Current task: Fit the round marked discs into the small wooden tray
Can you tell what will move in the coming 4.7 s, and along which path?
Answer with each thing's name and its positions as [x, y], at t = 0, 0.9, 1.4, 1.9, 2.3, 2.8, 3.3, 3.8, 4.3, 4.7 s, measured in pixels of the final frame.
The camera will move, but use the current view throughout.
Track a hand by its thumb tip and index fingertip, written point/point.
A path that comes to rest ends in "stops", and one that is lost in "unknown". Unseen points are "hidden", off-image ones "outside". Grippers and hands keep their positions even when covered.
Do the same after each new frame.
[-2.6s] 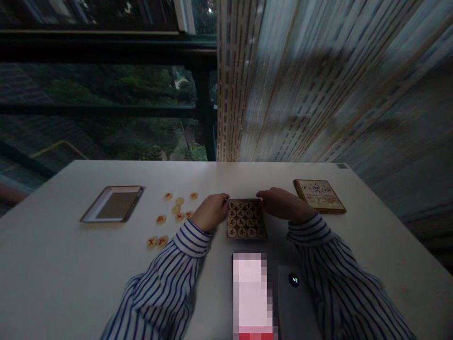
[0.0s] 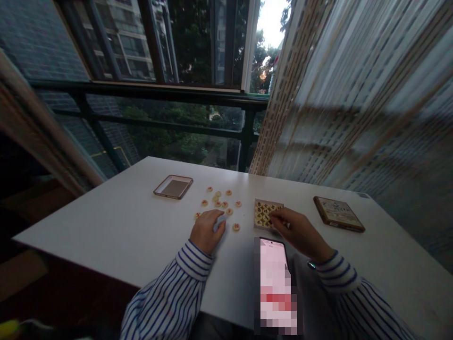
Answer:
round wooden disc with red marking: hidden hidden hidden [228, 225] [232, 218] [252, 209] [273, 209] [278, 213] [280, 217] [277, 218]
left hand: [222, 223]/[225, 216] [224, 232]/[227, 223] [224, 227]/[226, 221] [229, 227]/[228, 216] [234, 222]/[232, 210] [255, 213]/[254, 200] [274, 213]/[273, 201] [279, 222]/[277, 213] [278, 219]/[278, 215] [276, 217]/[277, 215]
right hand: [273, 221]/[269, 220] [241, 231]/[236, 230] [242, 232]/[236, 230] [243, 228]/[239, 229] [251, 220]/[246, 218] [273, 214]/[267, 213] [285, 215]/[281, 213] [281, 220]/[277, 217] [285, 219]/[281, 216] [282, 225]/[278, 215]

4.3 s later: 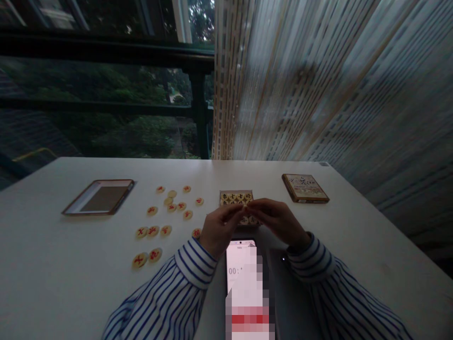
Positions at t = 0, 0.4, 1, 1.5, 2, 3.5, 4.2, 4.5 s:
round wooden disc with red marking: [246, 210] [243, 211] [244, 215] [254, 218] stops
left hand: [243, 214]/[244, 207] [241, 211]/[242, 207] [241, 212]/[243, 209] [220, 203]/[222, 200] stops
right hand: [250, 213]/[246, 208] [248, 219]/[243, 208] [251, 221]/[248, 214] [257, 221]/[253, 214] stops

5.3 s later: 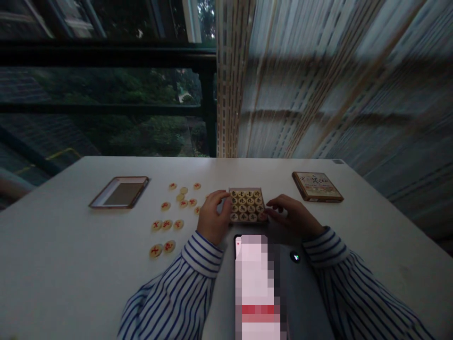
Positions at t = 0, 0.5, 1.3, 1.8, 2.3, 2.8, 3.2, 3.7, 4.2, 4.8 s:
round wooden disc with red marking: [193, 203] hidden hidden hidden [193, 199] [196, 196] [203, 197] [226, 190] [240, 197] [240, 199]
left hand: [229, 200]/[231, 195] [212, 191]/[214, 187] [191, 201]/[195, 191] [192, 204]/[197, 196] [193, 202]/[197, 193] [197, 200]/[198, 188] [203, 200]/[202, 189] [226, 195]/[224, 180] [239, 204]/[238, 192] [240, 206]/[235, 196]
right hand: [268, 211]/[268, 209] [272, 204]/[269, 204] [232, 201]/[230, 201] [226, 209]/[222, 209] [225, 210]/[222, 211] [227, 208]/[224, 208] [232, 203]/[230, 202] [243, 192]/[240, 193] [246, 194]/[245, 196] [245, 201]/[241, 196]

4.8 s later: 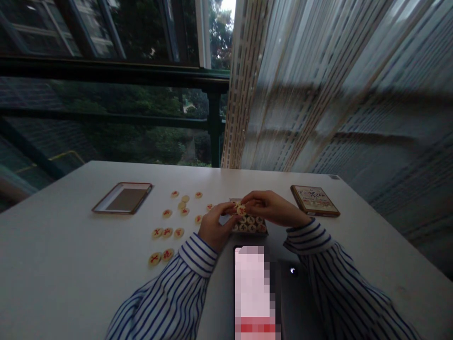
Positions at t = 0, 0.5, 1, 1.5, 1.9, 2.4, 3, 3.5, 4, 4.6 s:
round wooden disc with red marking: [241, 210] [241, 209] [240, 210] [242, 213] [248, 215] [251, 219] stops
left hand: [240, 217]/[235, 206] [239, 214]/[238, 209] [237, 213]/[237, 209] [236, 213]/[237, 209] [231, 211]/[231, 209] stops
right hand: [245, 211]/[241, 207] [245, 213]/[240, 208] [242, 215]/[238, 210] [243, 217]/[241, 212] [248, 218]/[248, 216] [255, 226]/[251, 222] [256, 229]/[254, 228] stops

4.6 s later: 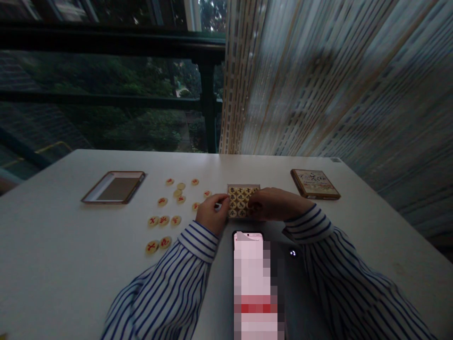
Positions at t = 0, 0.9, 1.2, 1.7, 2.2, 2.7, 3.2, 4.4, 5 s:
left hand: [228, 200]/[229, 198] [228, 201]/[229, 198] [228, 200]/[230, 198] [228, 200]/[229, 198] [229, 201]/[231, 197] [226, 201]/[230, 197] [160, 196]/[165, 193] [165, 221]/[169, 212] [166, 224]/[171, 213]
right hand: [255, 215]/[253, 211] [256, 215]/[253, 213] [255, 215]/[253, 214] [255, 212]/[256, 207] [253, 197]/[256, 202] [249, 189]/[250, 191] [232, 198]/[232, 202] [184, 216]/[177, 216] [185, 217]/[178, 216]

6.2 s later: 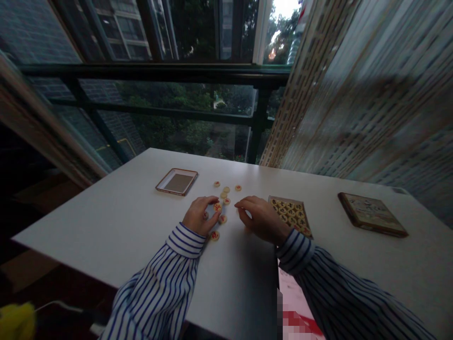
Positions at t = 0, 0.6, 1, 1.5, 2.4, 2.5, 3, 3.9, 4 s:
round wooden disc with red marking: [217, 207] [228, 208] [242, 211] [256, 206] [274, 207] [275, 207] [278, 211] stops
left hand: [218, 211]/[218, 200] [227, 213]/[229, 203] [241, 213]/[243, 205] [255, 210]/[259, 201] [274, 208]/[273, 200] [276, 210]/[274, 202] [278, 214]/[277, 206] stops
right hand: [241, 210]/[234, 208] [258, 202]/[250, 199] [266, 204]/[258, 201] [280, 202]/[271, 198] [293, 199]/[286, 199] [293, 200]/[286, 201] [287, 208]/[283, 207] [284, 210]/[281, 209] [284, 210]/[280, 211]

